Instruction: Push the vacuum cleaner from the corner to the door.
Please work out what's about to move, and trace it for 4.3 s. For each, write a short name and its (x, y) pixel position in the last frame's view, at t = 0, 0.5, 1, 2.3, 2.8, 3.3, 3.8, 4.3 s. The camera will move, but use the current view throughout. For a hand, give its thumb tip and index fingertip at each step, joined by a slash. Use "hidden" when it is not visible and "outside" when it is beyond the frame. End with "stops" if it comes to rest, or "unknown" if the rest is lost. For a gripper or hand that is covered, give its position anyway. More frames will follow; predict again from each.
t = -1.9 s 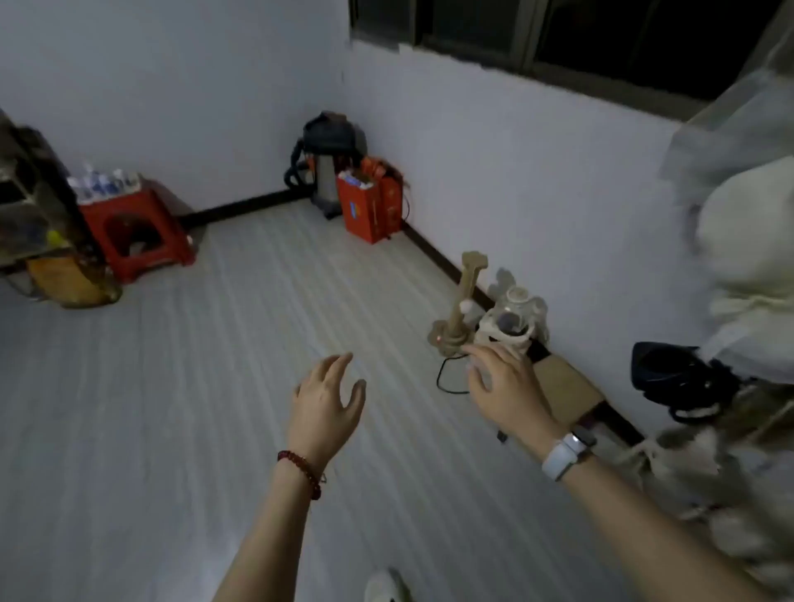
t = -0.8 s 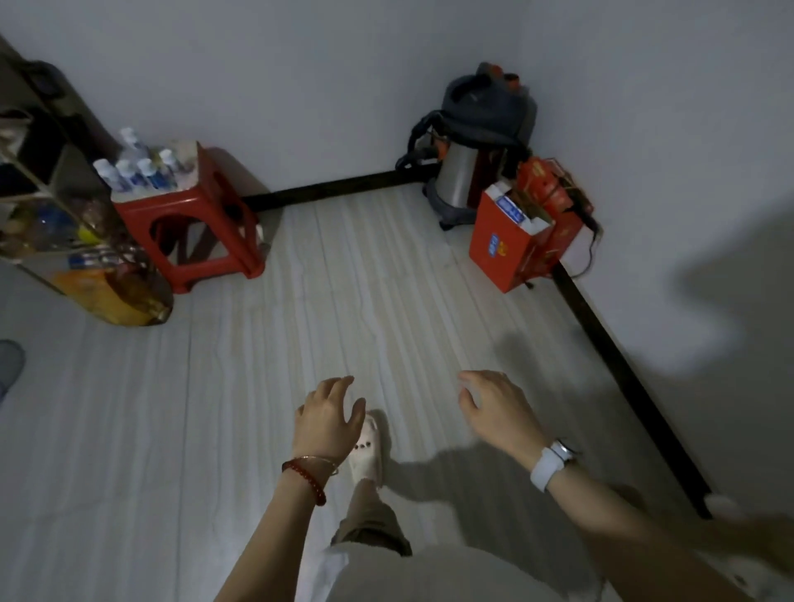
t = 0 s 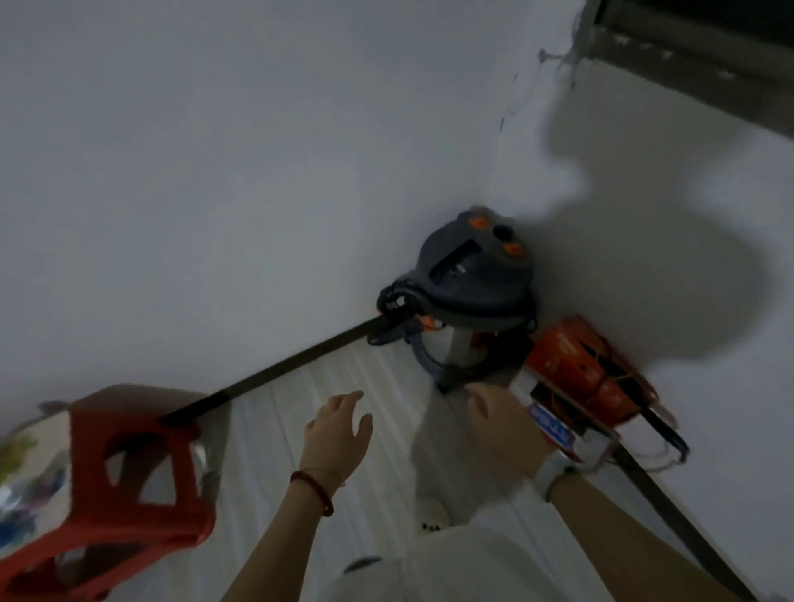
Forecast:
grey canister vacuum cleaner: (471, 288) (471, 288) (468, 298) (414, 355) (390, 421) (373, 527) outside outside
left hand: (368, 413)/(359, 388) (416, 217)/(421, 213) (447, 218)/(453, 212) (395, 285)/(414, 272) (377, 352)/(412, 335) (366, 464)/(409, 454) outside outside
right hand: (470, 401)/(469, 391) (469, 241)/(476, 238) (461, 248)/(475, 255) (395, 300)/(408, 315) (373, 369)/(379, 389) (351, 490)/(352, 523) outside outside

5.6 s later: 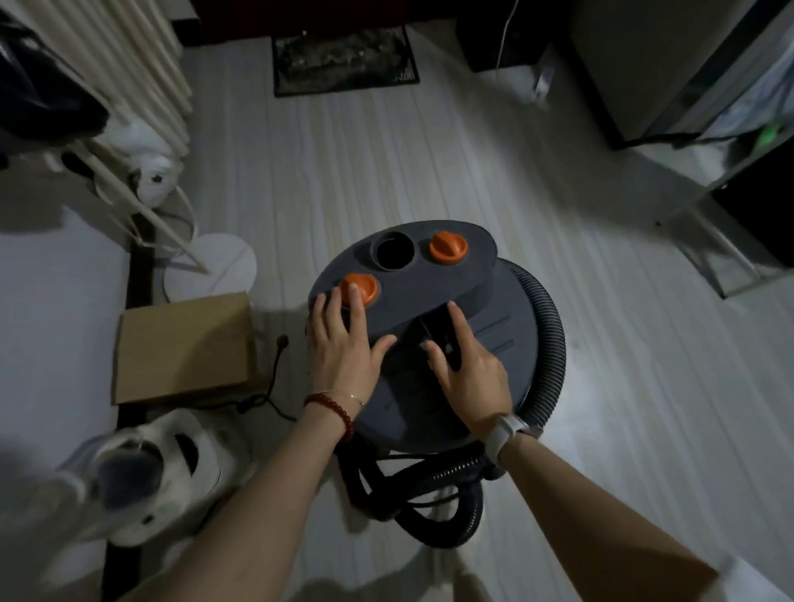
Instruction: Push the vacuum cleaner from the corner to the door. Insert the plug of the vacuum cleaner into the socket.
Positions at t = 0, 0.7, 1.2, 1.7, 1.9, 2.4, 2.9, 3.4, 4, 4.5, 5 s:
grey canister vacuum cleaner: (424, 338) (364, 141) (424, 76) (522, 35) (521, 16) outside outside stops
black power cord with plug: hidden hidden hidden hidden hidden hidden hidden outside (480, 1) outside outside
left hand: (389, 341)/(350, 289) (351, 112)/(311, 117) (414, 35)/(379, 29) outside outside outside outside outside outside/(463, 15) outside outside
right hand: (428, 343)/(452, 295) (373, 91)/(376, 73) (442, 12)/(447, 6) outside outside outside outside outside outside outside outside

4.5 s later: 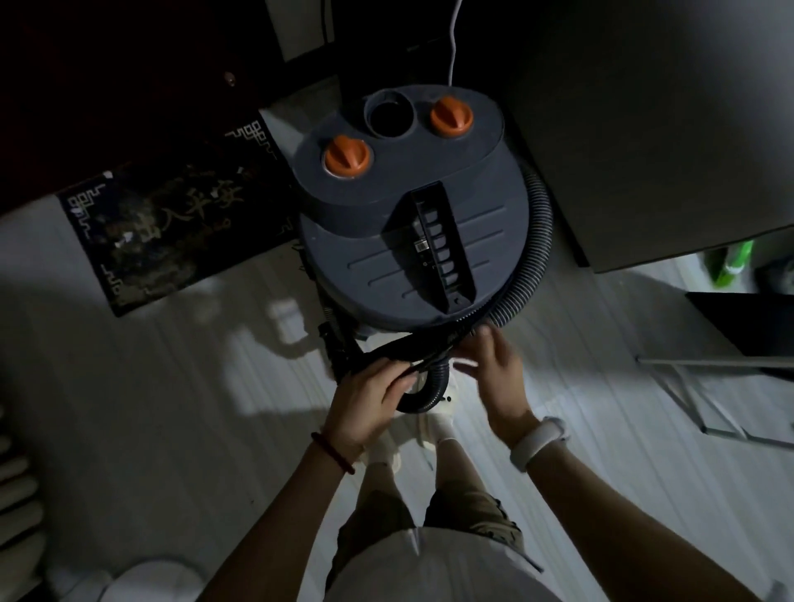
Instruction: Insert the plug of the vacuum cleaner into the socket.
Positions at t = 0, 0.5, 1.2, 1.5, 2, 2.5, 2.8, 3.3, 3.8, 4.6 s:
black power cord with plug: (434, 357) (468, 166) (104, 469) outside outside outside (710, 171) (606, 116) (499, 136) (452, 165)
left hand: (412, 373)/(413, 368) (404, 225)/(403, 225) (120, 458)/(86, 365) (251, 555)/(264, 575) outside (721, 371)/(756, 403) (639, 158)/(655, 173) (570, 157)/(567, 161) (491, 178)/(469, 170) (465, 206)/(444, 192)
right hand: (476, 324)/(464, 316) (498, 55)/(465, 55) (169, 456)/(168, 442) outside/(304, 573) outside outside/(770, 387) (703, 266)/(690, 272) (627, 166)/(620, 152) (516, 156)/(513, 149) (483, 192)/(472, 190)

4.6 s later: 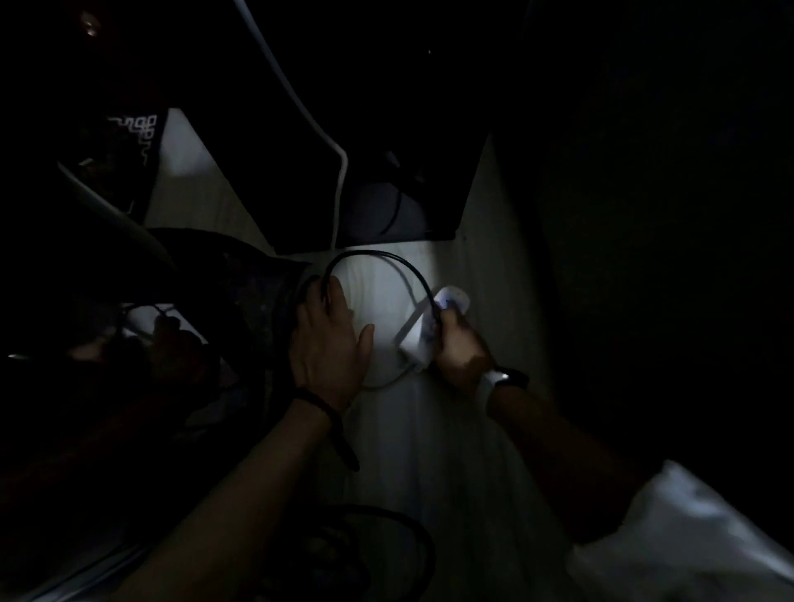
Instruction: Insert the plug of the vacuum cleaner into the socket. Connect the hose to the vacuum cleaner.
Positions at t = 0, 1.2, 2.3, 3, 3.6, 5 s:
grey canister vacuum cleaner: (130, 372) (130, 372) (130, 372) (130, 372) (130, 372) outside
black power cord with plug: (382, 253) (394, 264) (377, 281) (358, 286) stops
white power strip: (432, 325) (420, 373) (410, 377) (423, 396) (423, 396) hidden
left hand: (369, 341)/(333, 295) (382, 409)/(381, 367) (384, 409)/(384, 367) (378, 419)/(361, 359) unknown
right hand: (431, 329)/(417, 319) (450, 325)/(445, 324) (419, 364)/(415, 344) (445, 457)/(460, 408) unknown

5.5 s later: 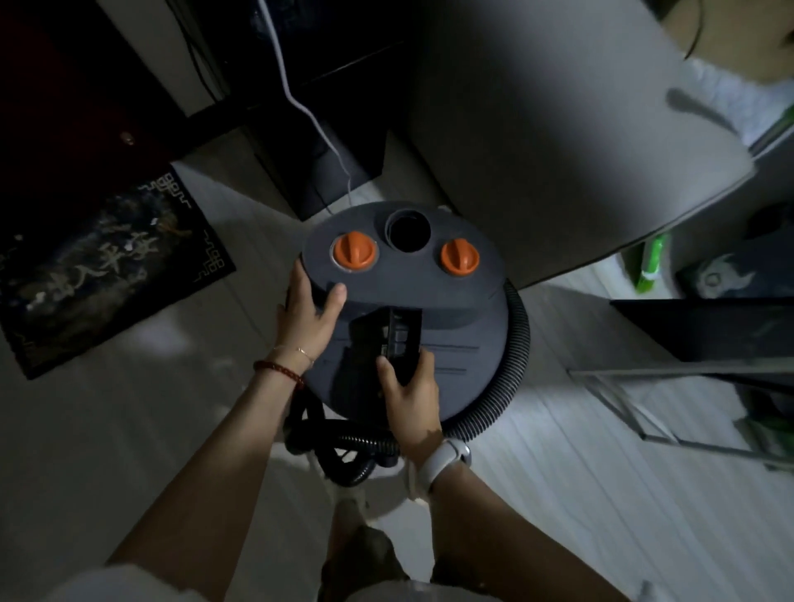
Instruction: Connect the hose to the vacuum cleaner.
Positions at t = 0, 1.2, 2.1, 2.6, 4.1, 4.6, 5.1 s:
grey canister vacuum cleaner: (404, 317) (390, 253) stops
black ribbed vacuum hose: (494, 400) (335, 341) (344, 356) (404, 305) outside outside outside
left hand: (344, 283)/(309, 248) (306, 338)/(286, 292) (314, 373)/(295, 341) (376, 337)/(337, 298) outside outside outside
right hand: (382, 356)/(400, 342) (363, 368)/(368, 339) (377, 365)/(387, 334) (483, 307)/(501, 305) outside outside outside

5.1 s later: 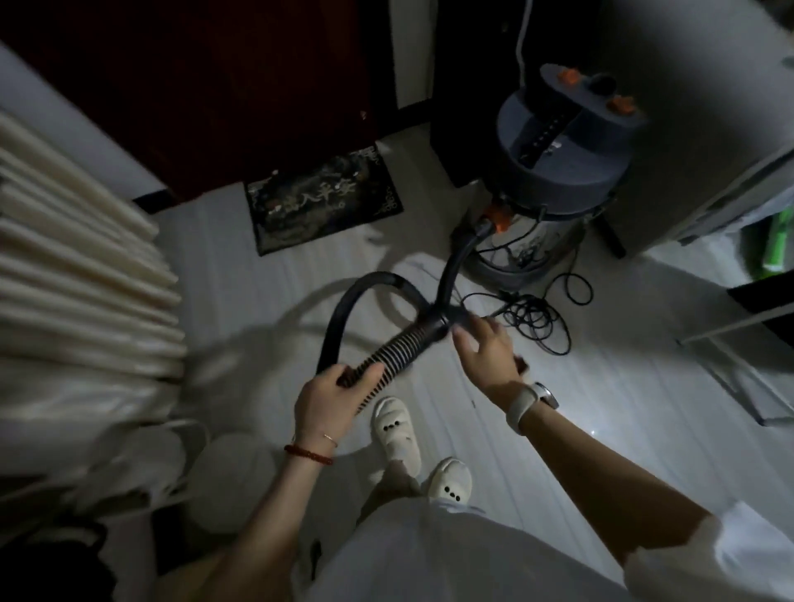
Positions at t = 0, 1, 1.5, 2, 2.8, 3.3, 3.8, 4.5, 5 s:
black ribbed vacuum hose: (378, 369) (327, 420) (247, 339) (339, 241) (472, 125) (486, 116) (490, 116) (468, 117) (465, 113)
left hand: (380, 365)/(354, 396) (230, 348)/(254, 352) (285, 236)/(286, 234) (398, 171)/(398, 175) (565, 93)/(560, 101) (571, 95)/(568, 101) (568, 97)/(567, 102) (539, 97)/(537, 107) (541, 90)/(534, 107)
right hand: (451, 327)/(458, 317) (280, 333)/(292, 319) (319, 229)/(325, 232) (386, 126)/(395, 128) (630, 97)/(633, 103) (624, 107)/(616, 101) (621, 109)/(617, 106) (571, 75)/(564, 68) (568, 72)/(567, 65)

